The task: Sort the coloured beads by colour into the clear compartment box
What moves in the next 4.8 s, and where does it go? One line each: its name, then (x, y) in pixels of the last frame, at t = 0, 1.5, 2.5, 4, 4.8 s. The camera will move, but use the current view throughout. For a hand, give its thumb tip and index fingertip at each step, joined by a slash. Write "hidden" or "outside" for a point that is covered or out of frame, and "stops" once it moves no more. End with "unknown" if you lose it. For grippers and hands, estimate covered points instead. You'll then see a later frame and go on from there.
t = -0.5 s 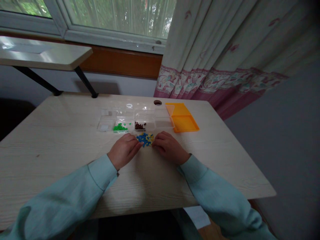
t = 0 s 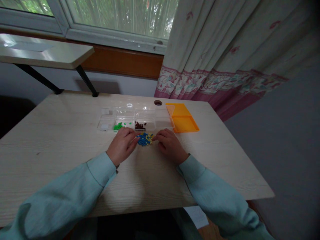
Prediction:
left hand: (138, 140)/(142, 134) (139, 143)/(142, 137) (140, 146)/(144, 142) (143, 145)/(143, 142) (141, 139)/(140, 139)
right hand: (159, 143)/(152, 141) (155, 144)/(152, 141) (153, 144)/(151, 142) (149, 144)/(145, 143) (151, 141)/(148, 138)

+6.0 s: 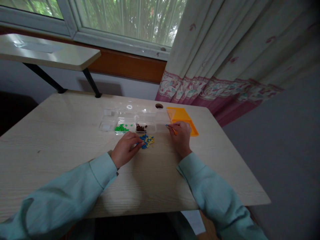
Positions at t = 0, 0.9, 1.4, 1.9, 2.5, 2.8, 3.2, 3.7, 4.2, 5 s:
small blue bead: hidden hidden hidden hidden hidden hidden hidden (145, 143) (163, 128) (163, 129)
right hand: (169, 127)/(169, 126) (166, 128)/(165, 128) (151, 146)/(149, 144) (148, 149)/(144, 147) (146, 148)/(145, 146) (149, 146)/(146, 145) (148, 147)/(145, 144) (147, 146)/(145, 144) (165, 130)/(164, 129) (165, 130)/(164, 128)

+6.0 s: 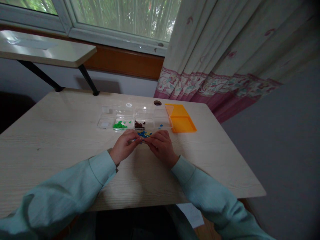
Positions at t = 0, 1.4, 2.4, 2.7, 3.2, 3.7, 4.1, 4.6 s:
small blue bead: (143, 139) (166, 123) hidden hidden hidden hidden hidden hidden
left hand: (143, 139)/(141, 143) (140, 140)/(140, 139) (141, 143)/(142, 141) (141, 143)/(141, 141) (141, 141)/(140, 140) (139, 132)/(138, 136) stops
right hand: (146, 142)/(144, 141) (167, 124)/(165, 124) (163, 127)/(161, 126) (159, 129)/(157, 128) (150, 136)/(149, 135) (144, 140)/(142, 134) (143, 140)/(141, 137) (145, 138)/(145, 136)

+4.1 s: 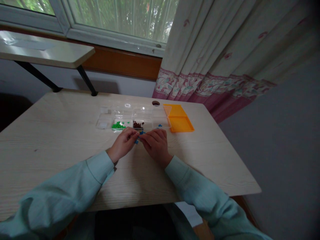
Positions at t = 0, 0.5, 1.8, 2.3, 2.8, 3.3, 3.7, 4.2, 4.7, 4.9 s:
small blue bead: (139, 135) (140, 135) (160, 124) hidden hidden hidden hidden hidden hidden hidden
small blue bead: hidden hidden hidden hidden (137, 135) (139, 138) (153, 126) (160, 122) hidden hidden
left hand: (139, 133)/(138, 138) (138, 134)/(139, 137) (138, 144)/(138, 141) (139, 143)/(138, 142) (138, 136)/(137, 138) (138, 137)/(137, 141) (137, 141)/(136, 139) (136, 143)/(135, 142) (137, 142)/(135, 142) (136, 136)/(135, 139)
right hand: (141, 140)/(139, 137) (144, 138)/(143, 137) (161, 123)/(161, 124) (158, 125)/(157, 126) (144, 140)/(141, 134) (143, 141)/(139, 139) (155, 129)/(153, 128) (161, 125)/(159, 122) (160, 125)/(157, 122) (154, 130)/(151, 125)

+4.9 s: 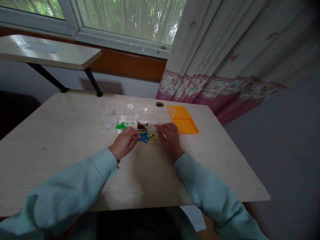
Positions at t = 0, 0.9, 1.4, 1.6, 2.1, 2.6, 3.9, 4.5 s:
small blue bead: (139, 136) (142, 138) (163, 124) (164, 124) hidden hidden hidden hidden
small blue bead: hidden hidden hidden hidden hidden hidden (143, 139) (164, 124)
left hand: (140, 137)/(139, 139) (142, 136)/(140, 142) (138, 132)/(138, 138) (137, 132)/(138, 135) (138, 134)/(141, 133) (142, 142)/(140, 138) (143, 137)/(142, 142) (138, 134)/(140, 132)
right hand: (158, 131)/(155, 126) (146, 142)/(144, 141) (164, 126)/(163, 126) (166, 125)/(165, 125) (166, 125)/(164, 124) (165, 125)/(163, 124) (145, 142)/(144, 139) (165, 125)/(165, 125)

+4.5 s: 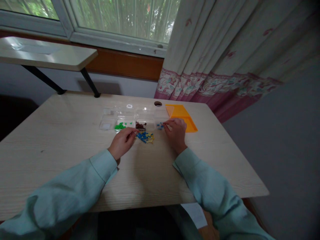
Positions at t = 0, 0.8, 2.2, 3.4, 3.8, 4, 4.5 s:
small blue bead: hidden hidden (143, 136) (160, 125) hidden hidden hidden
left hand: (136, 134)/(139, 132) (138, 139)/(140, 135) (141, 136)/(139, 141) (138, 134)/(141, 138) (139, 135)/(142, 139) (140, 137)/(143, 136) (142, 143)/(144, 138)
right hand: (163, 124)/(163, 124) (161, 125)/(160, 125) (145, 141)/(141, 137) (161, 127)/(159, 126) (163, 124)/(160, 122) (163, 124)/(159, 121) (161, 125)/(157, 123)

